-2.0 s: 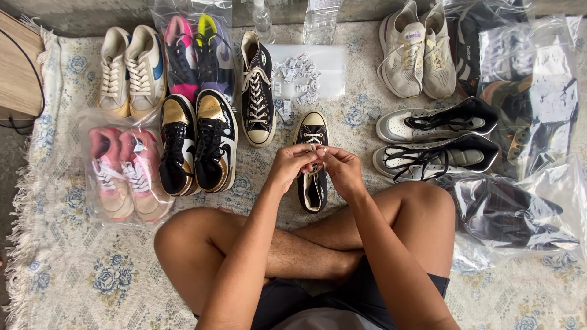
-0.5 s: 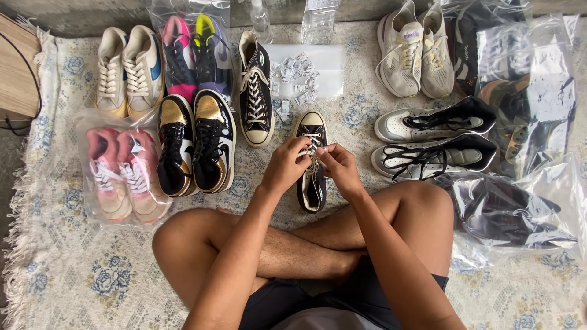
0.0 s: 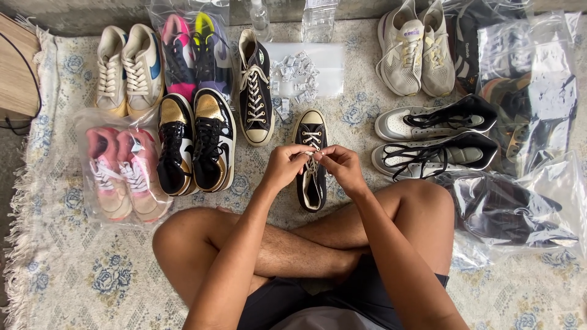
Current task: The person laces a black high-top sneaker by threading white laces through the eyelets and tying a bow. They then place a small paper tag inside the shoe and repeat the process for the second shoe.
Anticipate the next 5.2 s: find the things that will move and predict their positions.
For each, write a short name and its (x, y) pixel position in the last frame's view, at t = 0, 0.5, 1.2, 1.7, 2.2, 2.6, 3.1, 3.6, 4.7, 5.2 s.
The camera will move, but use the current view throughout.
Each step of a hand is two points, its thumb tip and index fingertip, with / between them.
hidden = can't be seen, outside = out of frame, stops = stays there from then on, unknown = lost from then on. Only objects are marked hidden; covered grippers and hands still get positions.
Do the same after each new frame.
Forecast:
left hand: (305, 159)/(314, 149) (300, 154)/(302, 146) (283, 165)/(287, 158) (279, 170)/(286, 166) (282, 175)/(284, 170) (284, 179)/(285, 170) (286, 177)/(288, 176) (280, 166)/(280, 169) (328, 279)/(327, 261) unknown
right hand: (316, 155)/(319, 156) (331, 160)/(333, 160) (341, 170)/(344, 170) (342, 171)/(344, 173) (344, 177)/(346, 173) (338, 185)/(336, 176) (331, 184)/(331, 185) (347, 182)/(350, 183) (340, 184)/(344, 184) (337, 189)/(341, 189)

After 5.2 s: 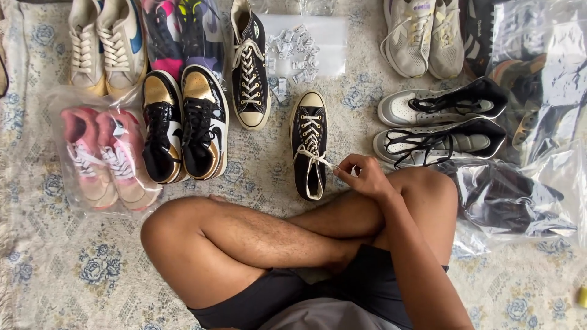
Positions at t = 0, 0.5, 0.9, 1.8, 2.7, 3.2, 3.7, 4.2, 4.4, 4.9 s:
right hand: (339, 174)/(342, 174) (338, 174)/(341, 172) (332, 170)/(332, 163) (344, 155)/(343, 156) (345, 155)/(346, 161) (347, 152)/(347, 160) (348, 152)/(349, 159) (351, 150)/(351, 155) (345, 159)/(347, 158) (341, 170)/(342, 170)

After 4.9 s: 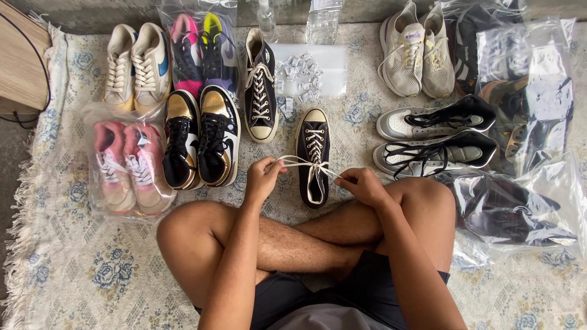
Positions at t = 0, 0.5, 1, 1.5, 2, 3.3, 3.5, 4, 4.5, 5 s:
left hand: (283, 163)/(284, 169) (277, 160)/(279, 166) (284, 176)/(281, 175) (307, 170)/(315, 165) (308, 168)/(311, 167) (306, 178)/(306, 172) (305, 181)/(307, 173) (310, 184)/(303, 178) (325, 195)/(322, 192) (320, 171)/(311, 189)
right hand: (339, 183)/(340, 183) (349, 174)/(351, 177) (348, 186)/(349, 180) (324, 173)/(321, 168) (327, 170)/(324, 168) (323, 178)/(333, 177) (325, 180)/(332, 178) (326, 182)/(338, 173) (328, 188)/(328, 173) (318, 190)/(322, 188)

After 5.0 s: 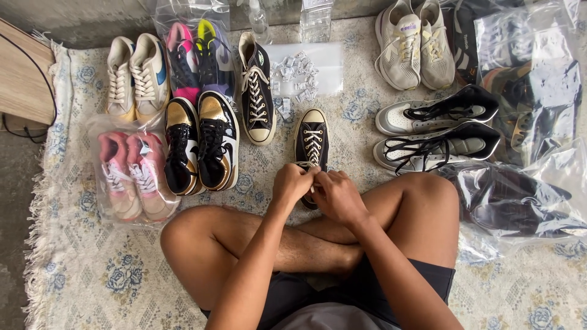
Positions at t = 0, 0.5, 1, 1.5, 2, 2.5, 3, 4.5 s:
left hand: (315, 171)/(307, 190) (301, 170)/(301, 179) (298, 170)/(298, 175) (288, 165)/(286, 176) (289, 163)/(286, 175) (306, 179)/(296, 152) (302, 181)/(303, 175) (308, 178)/(304, 179)
right hand: (312, 190)/(316, 188) (334, 164)/(309, 152) (315, 171)/(320, 171) (327, 164)/(334, 179) (327, 164)/(331, 178) (316, 181)/(326, 153) (325, 183)/(324, 157) (311, 189)/(318, 187)

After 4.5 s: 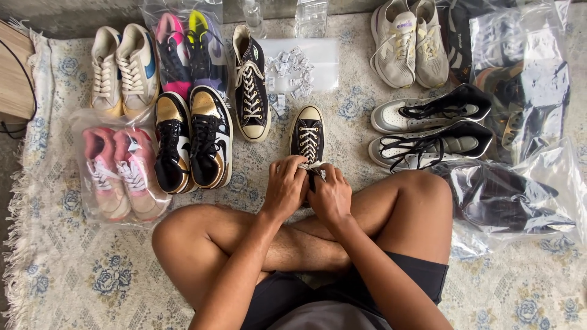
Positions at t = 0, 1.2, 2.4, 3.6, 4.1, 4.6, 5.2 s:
left hand: (307, 173)/(303, 174) (302, 174)/(296, 171) (307, 181)/(305, 173) (305, 172)/(304, 171) (309, 188)/(306, 182) (307, 181)/(302, 183) (301, 184)/(301, 182)

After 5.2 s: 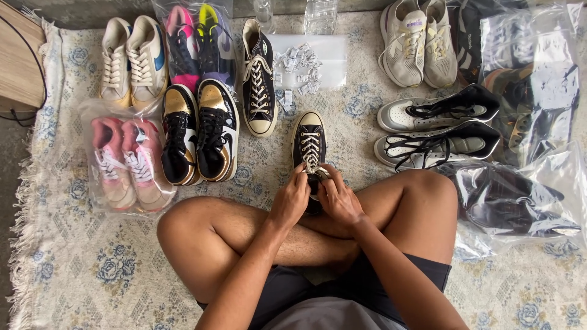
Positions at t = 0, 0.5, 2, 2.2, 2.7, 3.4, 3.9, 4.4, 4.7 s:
left hand: (303, 181)/(303, 179) (310, 184)/(302, 179) (304, 186)/(304, 183) (301, 186)/(303, 182) (303, 183)/(304, 185) (309, 186)/(315, 170) (309, 187)/(316, 159) (302, 176)/(295, 177) (303, 174)/(313, 169)
right hand: (320, 185)/(325, 186) (320, 185)/(323, 185) (316, 189)/(325, 189) (318, 189)/(326, 189) (316, 188)/(326, 188) (323, 189)/(322, 164) (322, 191)/(322, 167) (318, 192)/(317, 173) (327, 174)/(315, 169)

